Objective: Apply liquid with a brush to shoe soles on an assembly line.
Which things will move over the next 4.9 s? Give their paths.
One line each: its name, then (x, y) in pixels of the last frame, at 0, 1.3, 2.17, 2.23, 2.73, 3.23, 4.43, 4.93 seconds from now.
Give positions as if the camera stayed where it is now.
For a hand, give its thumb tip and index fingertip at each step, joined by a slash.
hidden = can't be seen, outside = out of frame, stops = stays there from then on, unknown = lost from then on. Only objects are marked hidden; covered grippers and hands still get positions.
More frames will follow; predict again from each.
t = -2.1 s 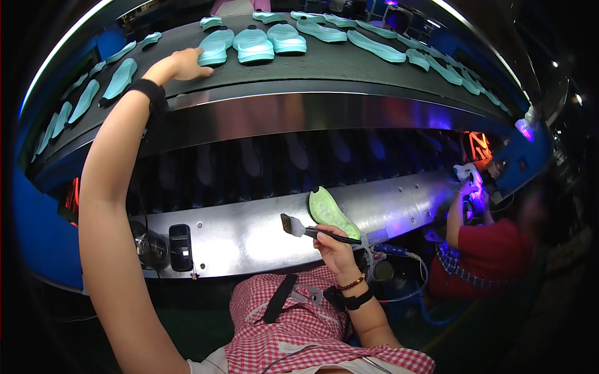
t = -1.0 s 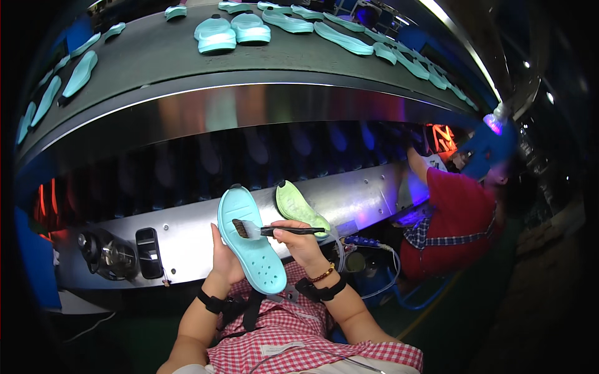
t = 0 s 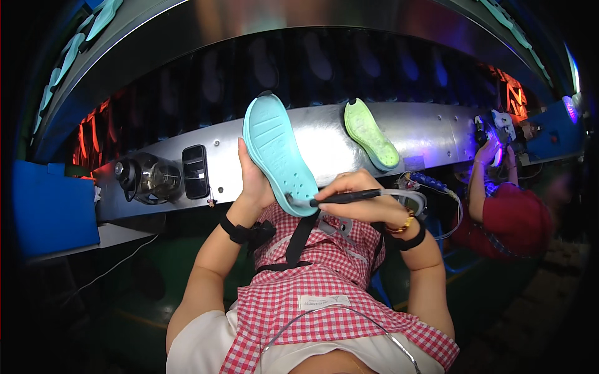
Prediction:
black-handled brush with feed tube: (335, 198) (341, 185) (357, 228) (370, 212) (364, 202) (354, 192) (342, 191) (325, 203)
turquoise shoe sole: (279, 156) (247, 128) (312, 164) (311, 165) (293, 163) (264, 154) (239, 130) (270, 118)
left hand: (239, 140)/(284, 131) (190, 138)/(247, 101) (280, 159)/(297, 163) (273, 157)/(293, 161) (227, 161)/(258, 161) (223, 137)/(269, 129) (186, 130)/(253, 94) (221, 136)/(265, 113)
right hand: (327, 209)/(320, 198) (345, 191)/(334, 176) (359, 232)/(343, 230) (361, 226)/(347, 221) (362, 208)/(353, 201) (350, 205)/(346, 189) (343, 202)/(335, 187) (321, 209)/(313, 192)

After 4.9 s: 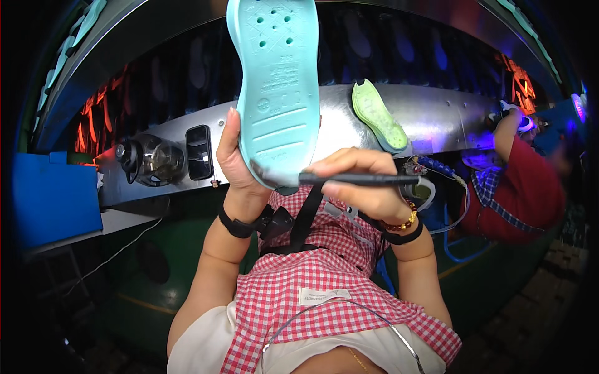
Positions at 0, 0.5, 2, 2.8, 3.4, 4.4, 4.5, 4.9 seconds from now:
black-handled brush with feed tube: (335, 179) (346, 197) (385, 114) (383, 116) (386, 115) (403, 127) (406, 128) (414, 127)
turquoise shoe sole: (278, 93) (284, 86) (325, 127) outside outside hidden hidden hidden
turquoise shoe sole: hidden hidden hidden outside outside outside outside (279, 69)
left hand: (227, 109)/(273, 86) (234, 95)/(276, 81) (288, 122)/(311, 117) unknown
right hand: (331, 184)/(322, 167) (338, 213)/(329, 199) (376, 110)/(378, 95) (387, 117)/(380, 107) (385, 114)/(378, 106) (399, 128)/(399, 118) (401, 128)/(402, 119) (411, 126)/(409, 116)

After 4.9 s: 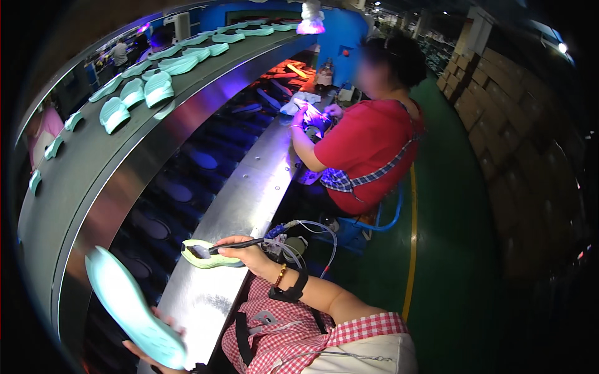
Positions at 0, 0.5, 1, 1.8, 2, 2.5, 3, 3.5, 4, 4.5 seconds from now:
black-handled brush with feed tube: (225, 247) (209, 298) (197, 291) (199, 326) (193, 315) (205, 316) (207, 322) (221, 341) (221, 331) (215, 314)
turquoise shoe sole: (134, 309) (191, 315) (203, 317) (198, 327) (194, 326) (159, 334) (146, 337) (179, 297) (201, 323) (190, 328)
left hand: (133, 335)/(148, 312) (162, 324)/(174, 300) (169, 328)/(191, 299) (164, 340)/(174, 309) (163, 339)/(179, 308) (142, 360)/(139, 319) (131, 368)/(127, 322) (157, 329)/(171, 313) (174, 339)/(192, 329) (161, 363)/(176, 344)
right hand: (221, 251)/(216, 244) (209, 305)/(201, 300) (197, 291)/(191, 288) (201, 335)/(190, 331) (195, 321)/(184, 313) (212, 323)/(197, 319) (213, 326)/(201, 323) (229, 346)/(215, 346) (231, 335)/(218, 336) (227, 319)/(215, 319)

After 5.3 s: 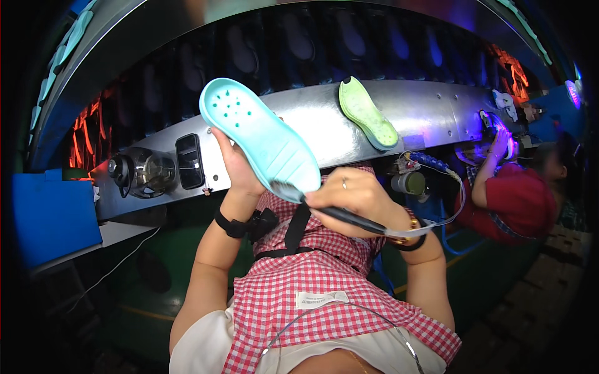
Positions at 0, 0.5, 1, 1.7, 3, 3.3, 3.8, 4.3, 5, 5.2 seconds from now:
black-handled brush with feed tube: (328, 209) (342, 178) (326, 180) (323, 217) (332, 173) (343, 149) (309, 145) (361, 135) (368, 136) (370, 142)
turquoise shoe sole: (261, 140) (246, 130) (276, 100) (284, 94) (315, 138) (298, 126) (285, 123) (155, 35) (92, 13) (92, 13)
left hand: (211, 129)/(261, 108) (184, 127)/(249, 88) (218, 131)/(281, 104) (225, 115)/(268, 99) (266, 136)/(294, 136) (257, 132)/(288, 128) (262, 125)/(287, 119) (85, 59)/(132, 16) unknown
right hand: (321, 209)/(314, 200) (338, 190)/(331, 172) (328, 187)/(321, 172) (329, 222)/(321, 211) (335, 186)/(322, 170) (341, 152)/(335, 139) (301, 149)/(308, 124) (412, 135)/(380, 127) (370, 138)/(367, 128) (372, 144)/(369, 134)

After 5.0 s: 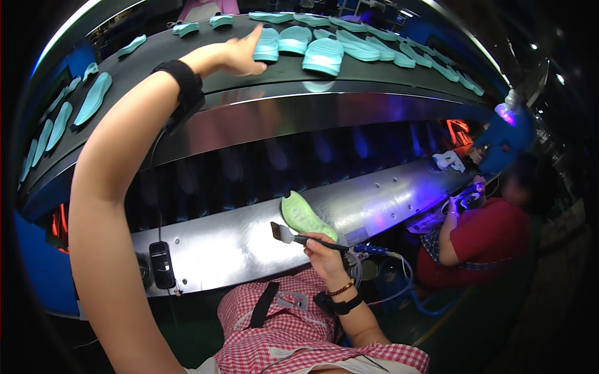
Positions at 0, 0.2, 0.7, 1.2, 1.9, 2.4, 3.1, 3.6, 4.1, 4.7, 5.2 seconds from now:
black-handled brush with feed tube: (309, 241) (312, 245) (320, 230) (276, 242) (276, 269) (274, 277) (278, 269) (277, 293) (287, 282) (283, 278) (284, 292)
turquoise shoe sole: (266, 44) (251, 51) (183, 160) (255, 262) (236, 255) (222, 249) (204, 234) (259, 234) (254, 268) (214, 253) (221, 257)
left hand: (259, 68)/(254, 30) (240, 74)/(235, 62) (161, 214)/(182, 193) (218, 246)/(259, 239) (197, 242)/(230, 230) (181, 241)/(221, 222) (157, 236)/(194, 208) (220, 241)/(247, 238) (226, 257)/(246, 260) (179, 237)/(224, 226) (178, 244)/(224, 226)
right hand: (310, 243)/(307, 235) (314, 246)/(311, 238) (321, 231)/(319, 223) (276, 241)/(272, 234) (273, 278)/(267, 270) (269, 284)/(258, 275) (281, 273)/(274, 263) (281, 300)/(270, 292) (294, 293)/(282, 288) (285, 285)/(278, 273) (276, 296)/(268, 288)

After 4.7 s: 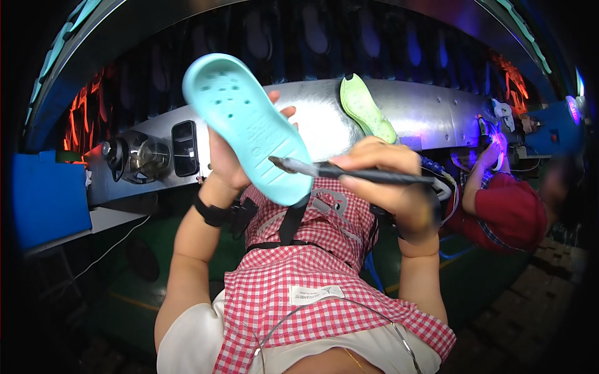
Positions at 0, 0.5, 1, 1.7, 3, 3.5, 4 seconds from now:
black-handled brush with feed tube: (348, 173) (345, 194) (330, 197) (336, 174) (356, 188) (358, 177) (357, 141)
turquoise shoe sole: (250, 129) (258, 135) (234, 115) (265, 94) (313, 158) (298, 137) (309, 129)
left hand: (203, 109)/(269, 93) (200, 117)/(269, 94) (165, 119)/(238, 77) (216, 114)/(271, 88) (286, 143)/(302, 140) (262, 129)/(283, 129) (270, 127)/(298, 129)
right hand: (349, 184)/(343, 165) (331, 197)/(325, 185) (330, 207)/(323, 193) (329, 183)/(325, 164) (361, 192)/(345, 191) (357, 194)/(346, 175) (353, 144)/(349, 134)

